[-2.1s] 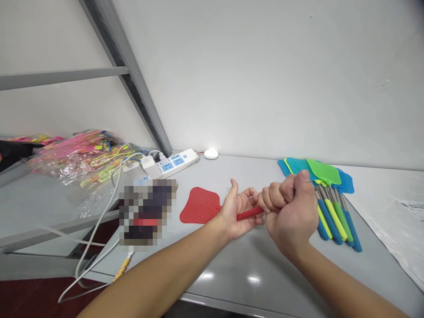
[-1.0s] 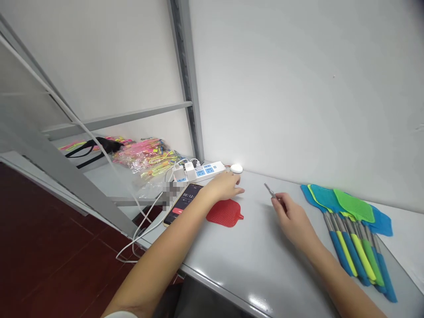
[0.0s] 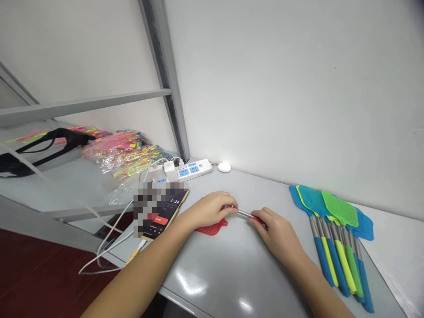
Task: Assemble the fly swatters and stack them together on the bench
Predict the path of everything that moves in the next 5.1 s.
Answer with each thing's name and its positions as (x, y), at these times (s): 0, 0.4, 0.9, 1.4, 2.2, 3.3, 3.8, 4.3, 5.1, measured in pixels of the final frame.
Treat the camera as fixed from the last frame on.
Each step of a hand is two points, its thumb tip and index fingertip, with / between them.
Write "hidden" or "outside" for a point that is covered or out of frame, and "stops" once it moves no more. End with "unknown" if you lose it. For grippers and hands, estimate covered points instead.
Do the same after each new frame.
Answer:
red fly swatter head: (211, 226) (211, 226) (210, 222) (213, 216) (212, 219) (227, 196) (232, 191) (252, 168) (253, 182)
telescopic metal handle with red grip: (258, 221) (255, 221) (258, 224) (269, 225) (265, 227) (272, 220) (276, 218) (269, 216) (268, 249)
left hand: (237, 210)/(238, 214) (233, 208)/(233, 213) (216, 232)/(220, 208) (227, 197)/(222, 201) (230, 197)/(217, 205) (232, 195)/(234, 193) (231, 184)/(234, 183) (251, 182)/(259, 188) (257, 195)/(261, 205)
right hand: (252, 220)/(250, 220) (250, 221)/(249, 220) (253, 224)/(252, 226) (258, 221)/(270, 235) (255, 223)/(268, 237) (259, 215)/(270, 223) (263, 211)/(268, 219) (263, 208)/(257, 218) (254, 208)/(252, 222)

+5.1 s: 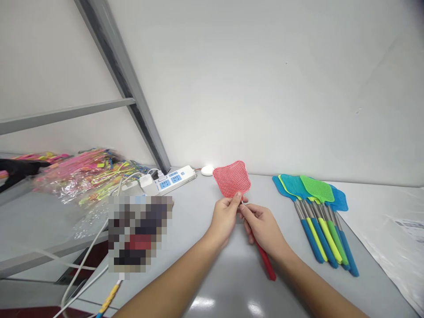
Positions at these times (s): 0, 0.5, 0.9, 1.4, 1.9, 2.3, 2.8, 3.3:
red fly swatter head: (232, 179) (221, 175) (223, 173) (192, 157) (171, 171) (125, 161) (43, 155) (74, 135)
telescopic metal handle with red grip: (260, 245) (261, 242) (263, 243) (271, 244) (307, 274) (306, 289) (277, 255) (267, 223)
left hand: (241, 192)/(248, 201) (232, 188)/(240, 197) (240, 192)/(248, 202) (212, 174)/(222, 181) (251, 226)/(270, 243) (207, 211)/(221, 219) (140, 181)/(154, 191) (142, 161)/(155, 167)
right hand: (241, 205)/(241, 221) (239, 210)/(248, 226) (244, 204)/(240, 218) (256, 230)/(263, 252) (290, 269)/(309, 293) outside outside (420, 307)/outside

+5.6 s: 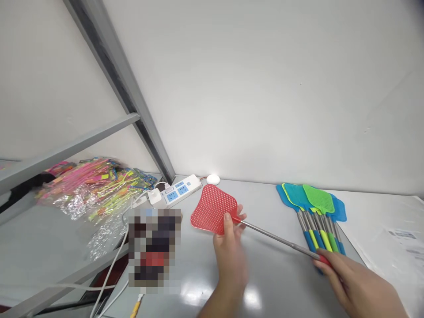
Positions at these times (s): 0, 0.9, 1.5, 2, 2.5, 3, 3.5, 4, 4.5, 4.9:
red fly swatter head: (214, 209) (322, 193) (318, 190) (294, 195) (276, 207) (268, 200) (260, 197) stops
telescopic metal handle with red grip: (298, 248) (333, 237) (327, 235) (278, 211) (246, 223) (232, 197) (222, 195) stops
bunch of blue and green fly swatters: (313, 220) (313, 220) (313, 220) (278, 212) (255, 227) (240, 201) stops
left hand: (222, 212)/(231, 208) (307, 233)/(308, 230) (305, 222)/(297, 212) (285, 222)/(279, 204) (253, 239)/(244, 214) (236, 208)/(233, 195) (247, 257)/(244, 229) (245, 267)/(245, 240) (243, 265)/(244, 241) (239, 264)/(242, 245)
right hand: (324, 268)/(322, 260) (343, 235)/(336, 226) (341, 229)/(340, 229) (280, 242)/(268, 231) (260, 232)/(249, 213) (241, 205)/(239, 193) (257, 269)/(257, 240) (275, 267)/(283, 242) (275, 275)/(278, 244) (277, 274)/(280, 246)

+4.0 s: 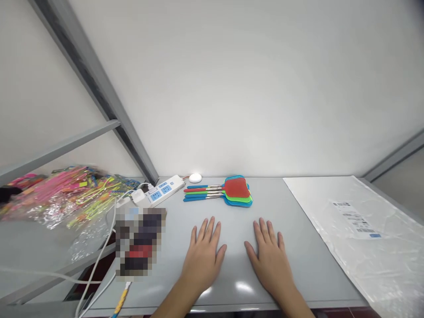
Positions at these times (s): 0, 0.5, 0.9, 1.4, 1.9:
left hand: (223, 246)/(222, 224) (221, 245)/(222, 225) (217, 244)/(220, 228) (208, 223)/(207, 208) (190, 190)/(188, 184)

